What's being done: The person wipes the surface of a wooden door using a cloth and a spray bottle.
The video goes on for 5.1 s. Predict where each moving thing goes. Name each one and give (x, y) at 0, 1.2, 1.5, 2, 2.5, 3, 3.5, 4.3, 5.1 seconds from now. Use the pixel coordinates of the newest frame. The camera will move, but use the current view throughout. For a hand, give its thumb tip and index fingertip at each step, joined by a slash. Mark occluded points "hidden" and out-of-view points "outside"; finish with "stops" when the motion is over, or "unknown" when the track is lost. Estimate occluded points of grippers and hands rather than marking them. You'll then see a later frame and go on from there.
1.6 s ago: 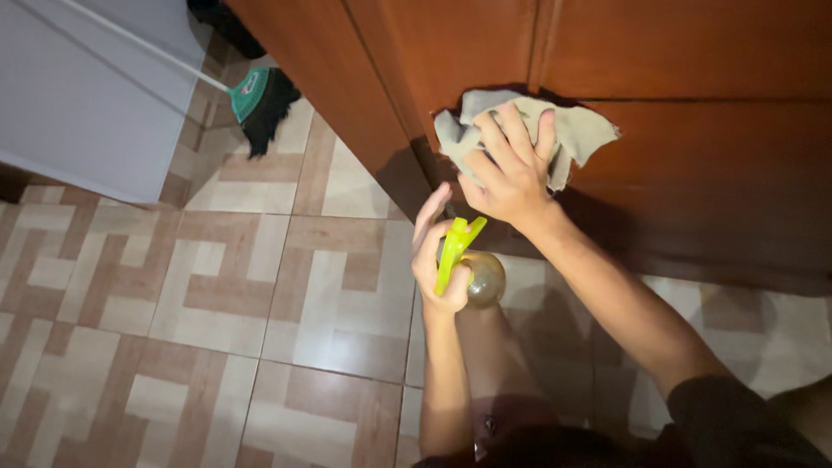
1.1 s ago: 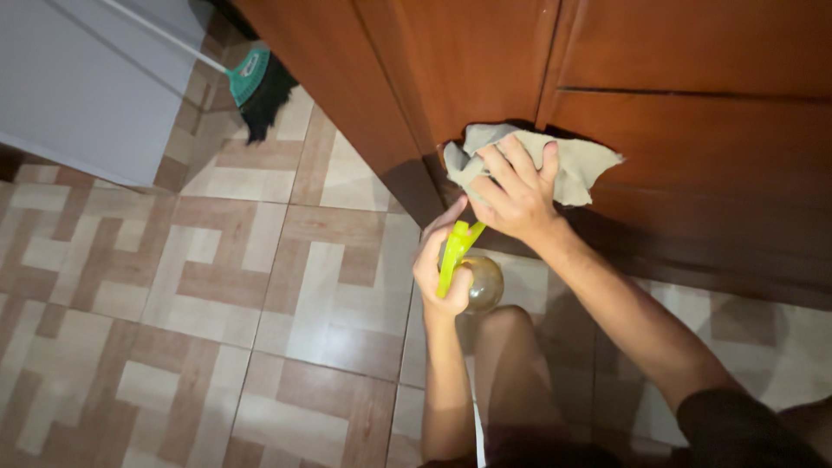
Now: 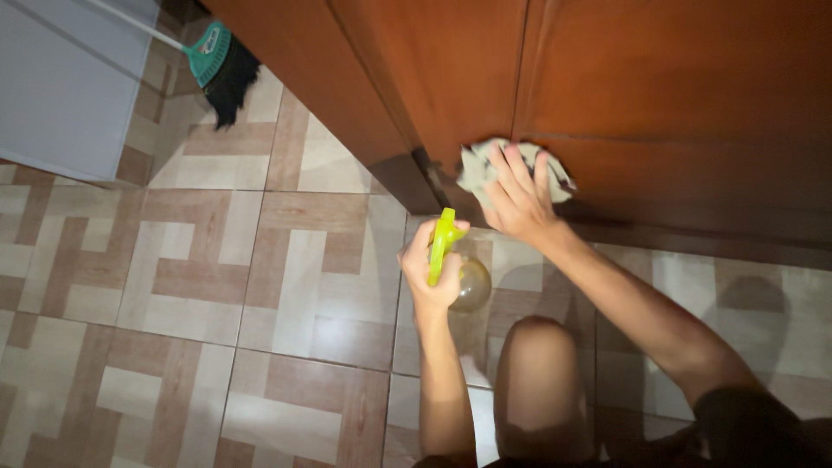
beige cleaning cloth: (515, 172) (568, 196) (586, 166) (610, 180) (662, 189) (677, 192) (689, 197) outside outside
spray bottle with yellow-green trigger: (456, 264) (519, 260) (541, 262) (568, 264) (610, 273) (685, 276) (765, 277) outside outside
left hand: (447, 251)/(452, 222) (509, 253)/(523, 215) (531, 256)/(547, 215) (560, 260)/(582, 220) (600, 269)/(627, 226) (677, 274)/(719, 232) (757, 272)/(817, 232) outside outside
right hand: (485, 192)/(493, 184) (554, 208)/(542, 206) (582, 189)/(582, 178) (615, 190)/(605, 182) (663, 204)/(658, 200) (669, 213)/(669, 204) (676, 222)/(697, 195) (774, 196)/(816, 178) outside

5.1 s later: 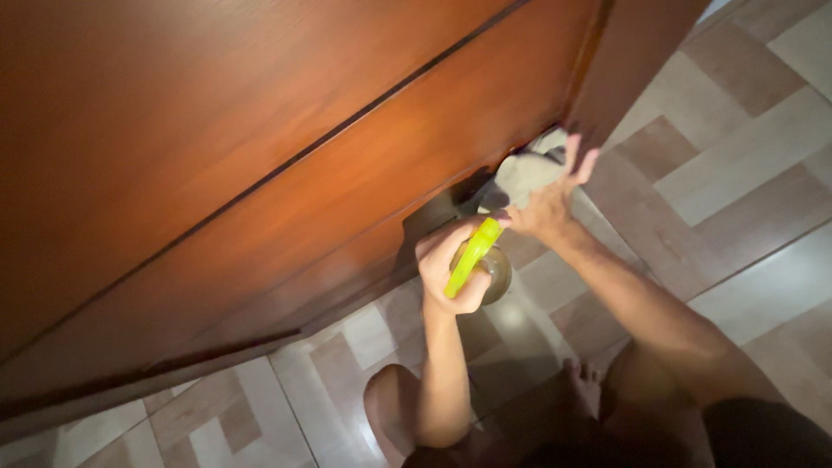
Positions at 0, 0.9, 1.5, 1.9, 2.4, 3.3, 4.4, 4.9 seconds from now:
beige cleaning cloth: (526, 173) (573, 150) (593, 132) (594, 125) (559, 134) (405, 200) (148, 349) (118, 355)
spray bottle with yellow-green trigger: (480, 264) (543, 239) (559, 226) (559, 227) (530, 244) (396, 340) outside outside
left hand: (472, 262)/(489, 220) (534, 238)/(551, 194) (551, 228)/(562, 183) (553, 227)/(565, 182) (524, 246)/(542, 197) (394, 338)/(392, 289) outside/(144, 452) outside
right hand: (492, 200)/(508, 153) (532, 167)/(556, 136) (565, 151)/(576, 117) (563, 150)/(609, 110) (516, 164)/(547, 128) (392, 221)/(381, 192) (156, 381)/(126, 353) (142, 376)/(106, 384)

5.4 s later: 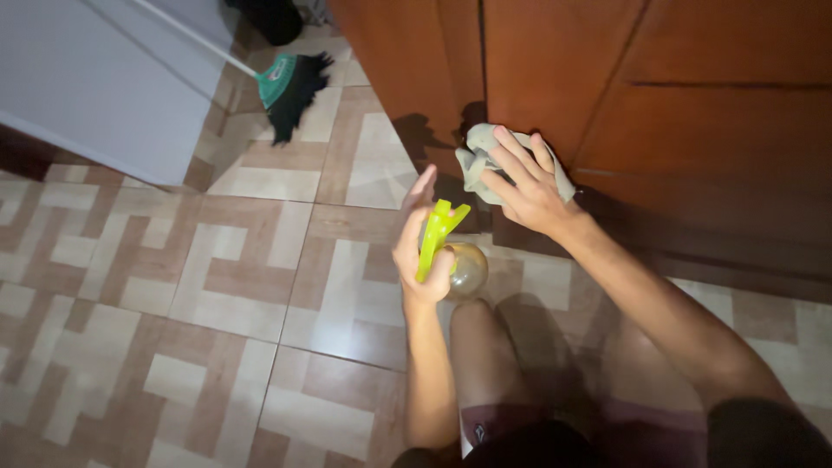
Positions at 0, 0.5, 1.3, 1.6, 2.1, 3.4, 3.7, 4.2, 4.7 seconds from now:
beige cleaning cloth: (507, 164) (456, 138) (447, 134) (455, 145) (457, 147) (470, 65) (471, 155) (452, 83) (448, 106)
spray bottle with yellow-green trigger: (451, 254) (432, 245) (428, 201) (409, 188) (387, 189) (356, 183) (371, 187) (366, 187) (363, 175)
left hand: (442, 251)/(449, 211) (424, 242)/(421, 201) (420, 200)/(414, 160) (401, 184)/(399, 139) (380, 185)/(381, 147) (351, 176)/(364, 138) (369, 180)/(383, 142) (362, 181)/(376, 143) (358, 168)/(368, 127)
right hand: (506, 182)/(489, 173) (454, 169)/(442, 139) (415, 171)/(437, 122) (427, 174)/(435, 129) (425, 171)/(452, 124) (423, 90)/(457, 61) (433, 174)/(455, 141) (416, 106)/(434, 71) (404, 124)/(422, 96)

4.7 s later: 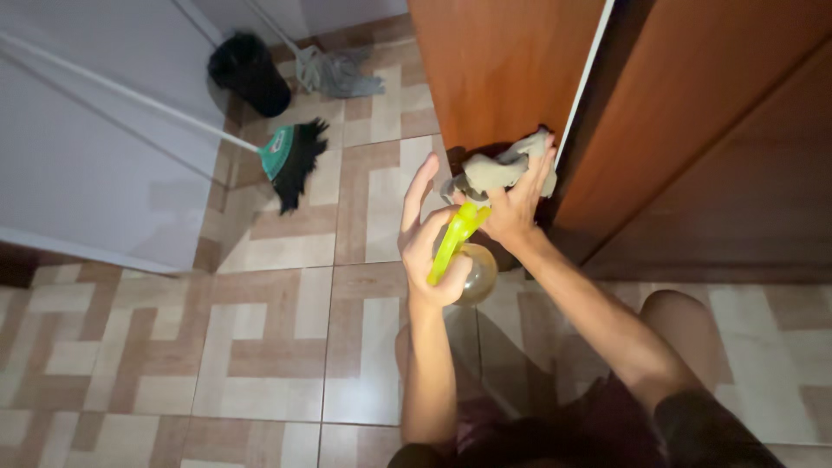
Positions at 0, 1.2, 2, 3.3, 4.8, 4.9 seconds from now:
beige cleaning cloth: (502, 170) outside hidden hidden hidden hidden
right hand: (457, 192)/(477, 166) outside unknown

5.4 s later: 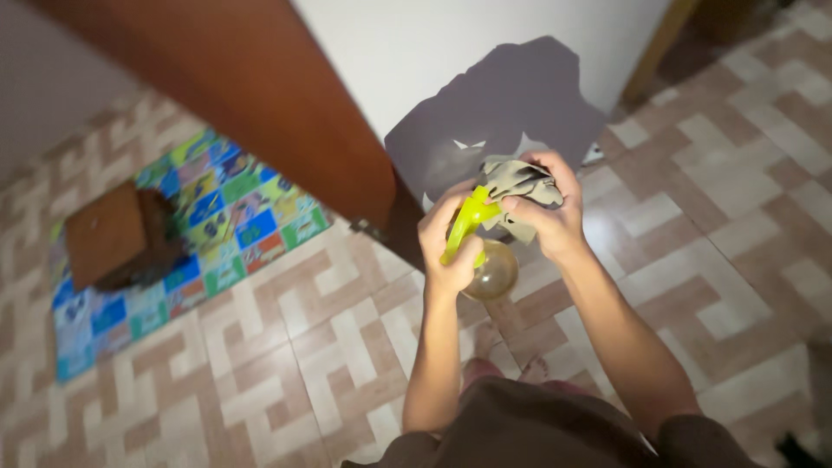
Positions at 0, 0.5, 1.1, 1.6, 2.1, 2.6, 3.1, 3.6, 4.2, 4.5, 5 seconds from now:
beige cleaning cloth: (519, 192) (431, 186) (338, 115) (360, 144) (371, 186) (313, 133) (326, 74) (366, 140) (337, 168) (269, 115) (316, 174)
spray bottle with yellow-green trigger: (480, 247) (393, 272) (333, 259) (339, 261) (337, 259) (336, 248) (356, 234) (361, 236) (317, 240) (301, 249) (284, 259)
left hand: (468, 237)/(476, 194) (379, 268)/(371, 226) (325, 249)/(310, 218) (331, 251)/(322, 220) (327, 252)/(317, 216) (325, 245)/(304, 207) (344, 222)/(331, 186) (348, 229)/(334, 192) (304, 236)/(291, 197) (290, 244)/(279, 203) (275, 258)/(269, 216)
right hand: (505, 202)/(519, 166) (422, 187)/(443, 165) (331, 133)/(324, 111) (361, 160)/(347, 149) (370, 199)/(353, 186) (305, 151)/(293, 150) (324, 94)/(314, 83) (361, 151)/(350, 149) (323, 183)/(317, 187) (256, 139)/(242, 131) (310, 192)/(292, 183)

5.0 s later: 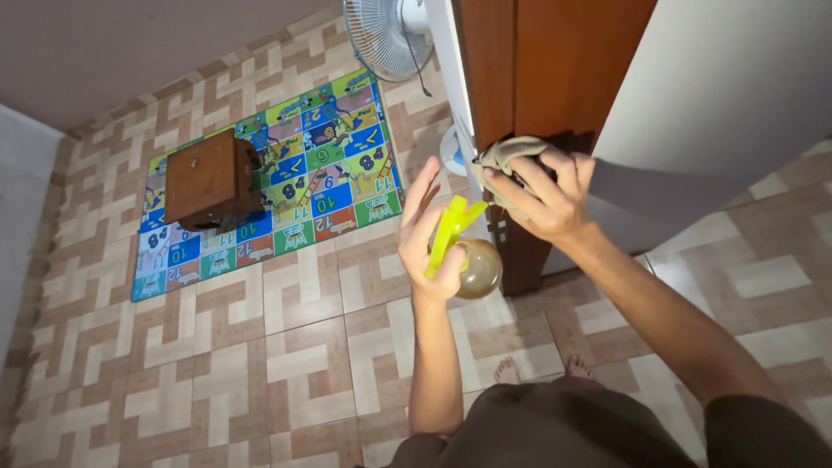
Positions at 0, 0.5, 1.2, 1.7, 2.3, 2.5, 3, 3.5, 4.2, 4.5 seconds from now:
beige cleaning cloth: (512, 166) (506, 134) (534, 83) (580, 39) (604, 88) (545, 45) (517, 111) (492, 103) (529, 105) (544, 172)
spray bottle with yellow-green trigger: (464, 252) (471, 251) (499, 243) (532, 230) (536, 235) (531, 240) (503, 248) (476, 247) (497, 255) (520, 252)
left hand: (454, 248)/(460, 202) (460, 248)/(466, 202) (490, 243)/(490, 192) (525, 227)/(530, 180) (527, 230)/(535, 185) (523, 240)/(521, 189) (495, 251)/(495, 197) (466, 248)/(469, 200) (489, 258)/(493, 210) (511, 255)/(513, 209)
right hand: (494, 184)/(487, 171) (479, 148)/(478, 142) (498, 108)/(522, 97) (547, 82)/(567, 54) (567, 105)/(599, 82) (518, 72)/(540, 46) (492, 138)/(499, 118) (479, 136)/(481, 96) (499, 144)/(513, 126) (524, 189)/(531, 182)

